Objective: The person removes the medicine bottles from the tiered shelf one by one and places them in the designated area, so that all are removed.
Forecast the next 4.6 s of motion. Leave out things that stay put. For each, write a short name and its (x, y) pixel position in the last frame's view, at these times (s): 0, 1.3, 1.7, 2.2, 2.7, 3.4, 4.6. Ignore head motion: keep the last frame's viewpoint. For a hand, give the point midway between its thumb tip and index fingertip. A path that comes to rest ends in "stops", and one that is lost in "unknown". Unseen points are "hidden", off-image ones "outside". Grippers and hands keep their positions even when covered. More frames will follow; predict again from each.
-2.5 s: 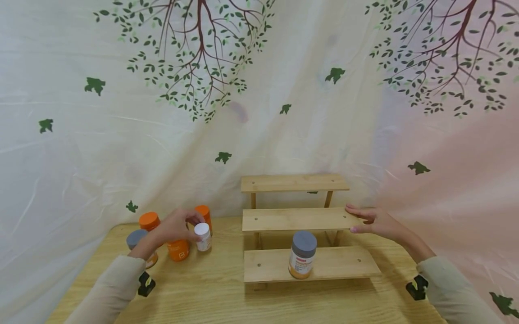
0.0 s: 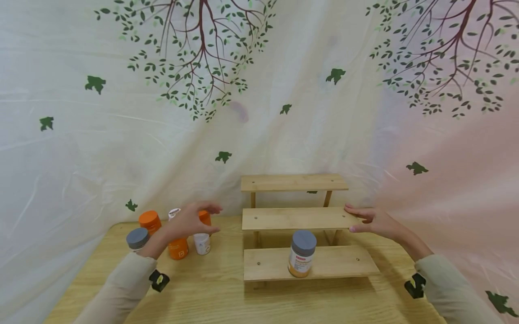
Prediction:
gray-capped supplement bottle: (302, 253) (302, 253) (301, 252) (301, 252) (301, 253) (289, 250) (220, 235)
left hand: (222, 220) (298, 240) (304, 247) (304, 248) (303, 249) (292, 244) (222, 229)

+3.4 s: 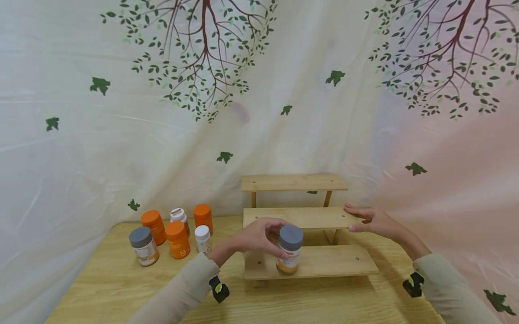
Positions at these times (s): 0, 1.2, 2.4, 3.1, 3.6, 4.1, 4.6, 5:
gray-capped supplement bottle: (289, 249) (221, 235) (174, 256) (167, 260) (161, 262) (157, 262) (152, 263) (145, 265)
left hand: (293, 243) (224, 229) (175, 249) (170, 255) (163, 256) (158, 256) (153, 258) (146, 259)

